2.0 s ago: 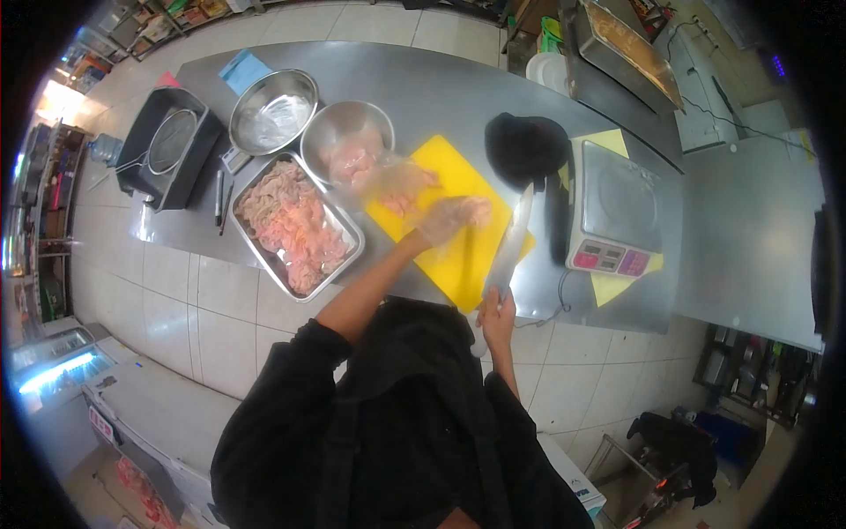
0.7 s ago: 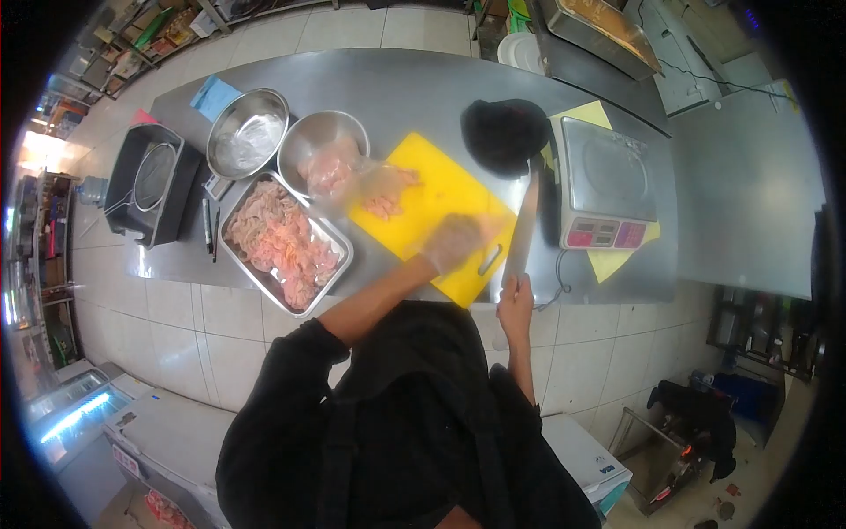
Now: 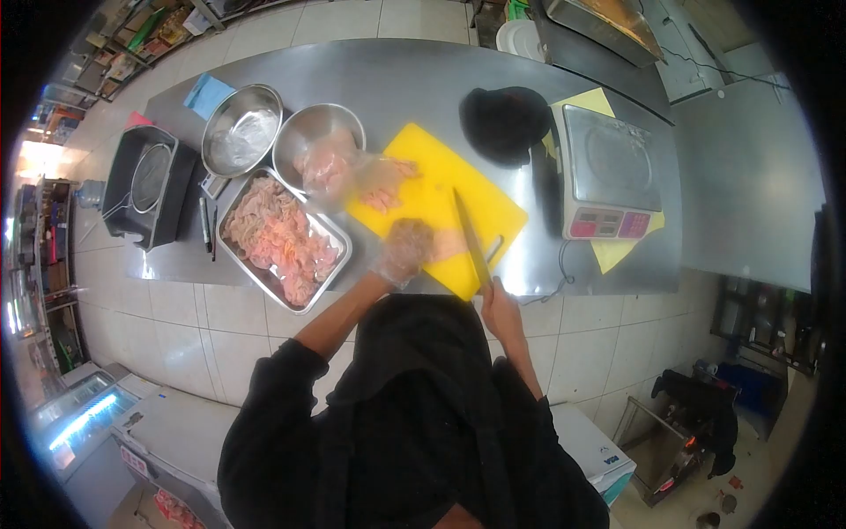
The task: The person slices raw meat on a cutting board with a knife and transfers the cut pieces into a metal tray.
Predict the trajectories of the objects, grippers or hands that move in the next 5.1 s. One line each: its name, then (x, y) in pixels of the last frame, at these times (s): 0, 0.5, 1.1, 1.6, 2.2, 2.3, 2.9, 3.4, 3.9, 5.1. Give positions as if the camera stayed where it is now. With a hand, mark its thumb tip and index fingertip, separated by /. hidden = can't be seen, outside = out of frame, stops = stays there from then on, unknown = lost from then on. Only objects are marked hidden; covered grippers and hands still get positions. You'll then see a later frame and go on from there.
large kitchen knife: (473, 247) (476, 245) (460, 250) (463, 253) (451, 216) (454, 223) (493, 219) (490, 218) (479, 221) (454, 200)
raw chicken piece: (446, 243) (447, 243) (452, 242) (453, 243) (448, 244) (448, 245) (458, 226) (414, 234) (460, 223) (471, 219)
left hand: (423, 251)/(426, 236) (425, 251)/(428, 237) (447, 247)/(446, 234) (450, 245)/(449, 235) (442, 260)/(442, 249) (440, 256)/(438, 247) (453, 224)/(461, 223) (418, 232)/(418, 229) (460, 229)/(457, 226) (444, 237)/(447, 230)
right hand: (487, 286)/(491, 286) (489, 281)/(492, 285) (473, 296)/(476, 285) (473, 298)/(479, 292) (462, 259)/(468, 251) (464, 264)/(470, 258) (491, 260)/(498, 253) (492, 258)/(499, 250) (481, 261)/(487, 258) (461, 242)/(469, 233)

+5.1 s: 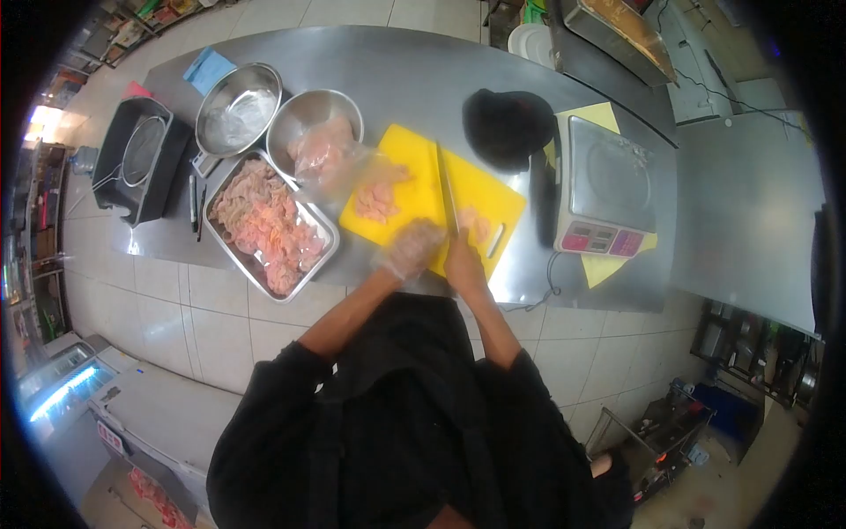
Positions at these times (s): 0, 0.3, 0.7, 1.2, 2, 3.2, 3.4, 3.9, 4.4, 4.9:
large kitchen knife: (448, 201) (473, 209) (466, 231) (450, 228) (434, 206) (453, 239) (417, 231) (390, 202) (459, 233) (437, 209)
raw chicken piece: (463, 222) (446, 226) (450, 225) (433, 225) (429, 225) (441, 227) (398, 227) (280, 254) hidden hidden
handful of cut chicken chunks: (375, 202) (375, 202) (375, 202) (375, 202) (375, 202) (375, 202) (375, 202) (375, 202) (375, 202) (351, 214)
left hand: (434, 237)/(437, 230) (442, 217)/(441, 218) (438, 228)/(438, 217) (425, 230)/(422, 224) (423, 228)/(430, 226) (449, 228)/(450, 222) (403, 232)/(398, 216) (300, 252)/(289, 241) (413, 228)/(414, 223) (357, 238)/(359, 215)
right hand: (450, 244)/(459, 236) (474, 248)/(481, 244) (468, 271)/(474, 270) (455, 270)/(461, 269) (442, 251)/(448, 239) (455, 278)/(463, 274) (426, 280)/(433, 275) (398, 253)/(407, 247) (451, 270)/(462, 256) (435, 252)/(445, 237)

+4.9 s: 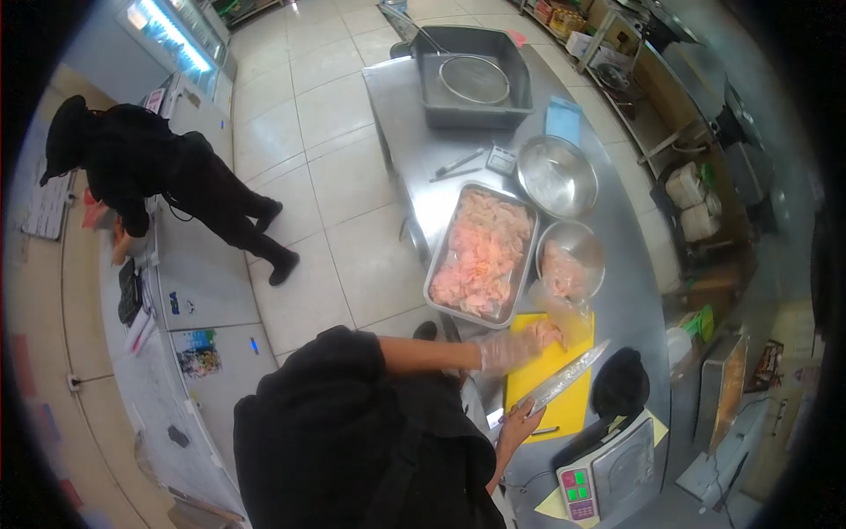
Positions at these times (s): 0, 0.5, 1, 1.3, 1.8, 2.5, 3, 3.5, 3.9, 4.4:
large kitchen knife: (558, 384) (545, 388) (551, 388) (548, 396) (549, 412) (556, 414) (543, 408) (536, 401) (527, 392) (529, 393)
raw chicken strip: hidden hidden hidden hidden (565, 338) (568, 382) (543, 386) (529, 387) (515, 377) (522, 381)
handful of cut chicken chunks: (542, 333) (530, 343) (498, 297) hidden hidden hidden hidden hidden hidden hidden
left hand: (536, 352)/(553, 345) (521, 369)/(529, 363) (517, 308)/(531, 297) (569, 312)/(575, 303) (542, 362)/(557, 349) (573, 390)/(566, 386) (553, 400)/(544, 389) (520, 386)/(537, 390) (501, 375)/(509, 372) (517, 384)/(513, 377)
right hand: (529, 401)/(537, 399) (519, 401)/(529, 399) (523, 403)/(526, 404) (520, 410)/(521, 410) (517, 422)/(523, 419) (522, 425)/(521, 424) (517, 430)/(518, 431) (510, 425)/(512, 427) (502, 420)/(504, 422) (505, 417)/(504, 420)

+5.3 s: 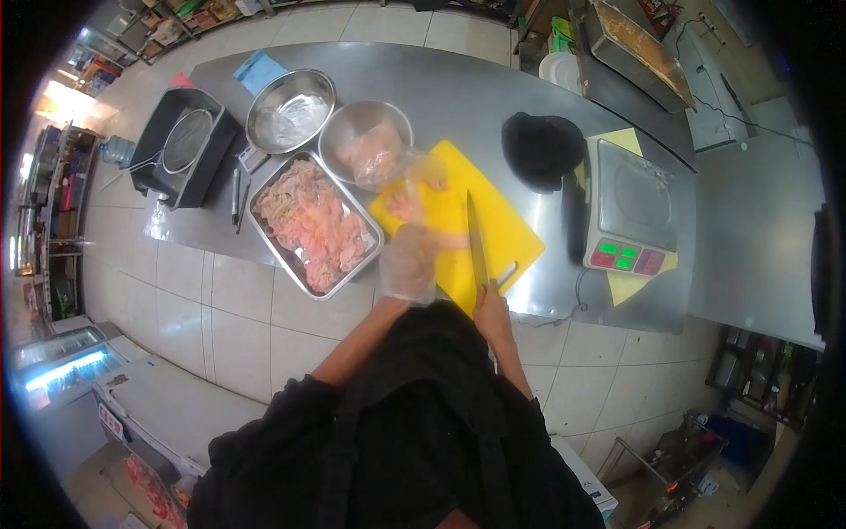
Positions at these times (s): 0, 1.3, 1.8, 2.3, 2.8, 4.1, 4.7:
large kitchen knife: (477, 250) hidden (476, 246) (472, 245) (508, 245) (481, 249) (474, 214)
raw chicken strip: (448, 242) (457, 244) (456, 243) (449, 248) (477, 247) (474, 237) (471, 239)
left hand: (431, 239)/(421, 231) (444, 260)/(447, 245) (448, 244)/(444, 241) (424, 265)/(422, 257) (483, 244)/(491, 238) (462, 241)/(459, 234) (469, 243)/(468, 239)

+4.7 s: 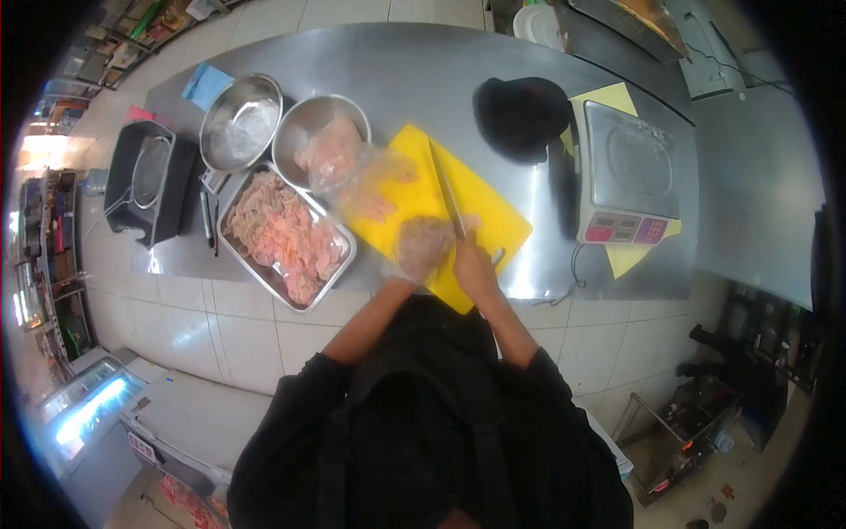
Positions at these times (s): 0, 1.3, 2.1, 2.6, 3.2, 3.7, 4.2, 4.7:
large kitchen knife: (449, 201) (464, 236) (472, 265) (453, 215) (473, 232) (461, 238) (452, 251) (442, 227)
raw chicken strip: (449, 230) (445, 247) (456, 244) (453, 256) (453, 241) (443, 247) stops
left hand: (447, 235)/(445, 231) (439, 243)/(437, 243) (450, 246)/(448, 239) (443, 265)/(449, 257) (451, 241)/(445, 237) (429, 248)/(423, 238) (437, 253)/(441, 245) (433, 258)/(441, 252)
right hand: (460, 247)/(468, 241) (470, 277)/(479, 274) (483, 305)/(490, 304) (467, 258)/(477, 250) (478, 278)/(485, 279) (468, 285)/(475, 286) (460, 291)/(468, 289) (452, 265)/(461, 261)

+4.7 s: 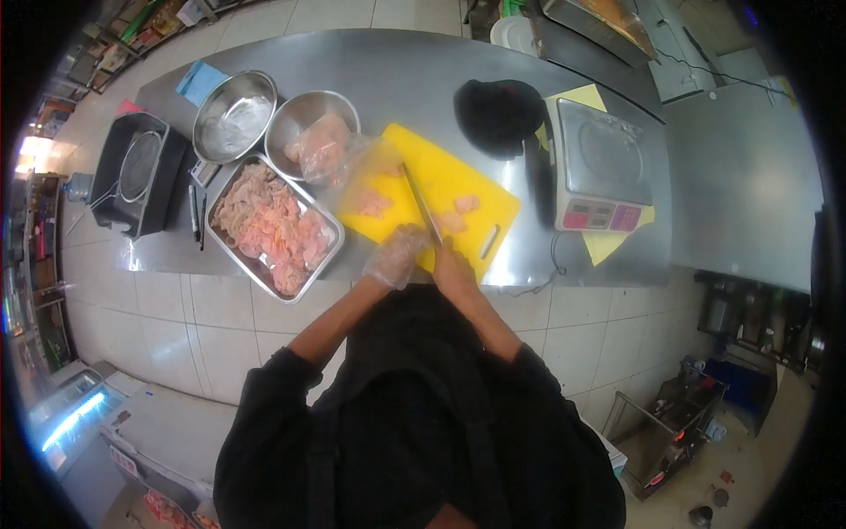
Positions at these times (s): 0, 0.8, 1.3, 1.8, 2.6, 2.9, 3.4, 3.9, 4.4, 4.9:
large kitchen knife: (427, 216) (491, 224) (465, 239) (491, 234) (496, 214) (497, 211) (499, 204) (503, 204) (496, 214) (507, 222)
raw chicken strip: (426, 235) (449, 222) (446, 218) (458, 214) (452, 222) (444, 228) (438, 222) (409, 212) (287, 270) hidden
left hand: (418, 246)/(426, 239) (441, 230)/(438, 216) (454, 228)/(452, 212) (456, 234)/(472, 211) (467, 228)/(462, 214) (459, 257)/(451, 220) (452, 225)/(445, 214) (411, 206)/(407, 194) (295, 260)/(269, 259) (306, 252)/(266, 240)
right hand: (437, 251)/(445, 248) (487, 256)/(488, 256) (475, 278)/(481, 278) (491, 274)/(493, 277) (505, 248)/(504, 247) (509, 245)/(507, 240) (510, 238)/(505, 234) (509, 240)/(504, 237) (501, 240)/(499, 229) (502, 244)/(503, 238)

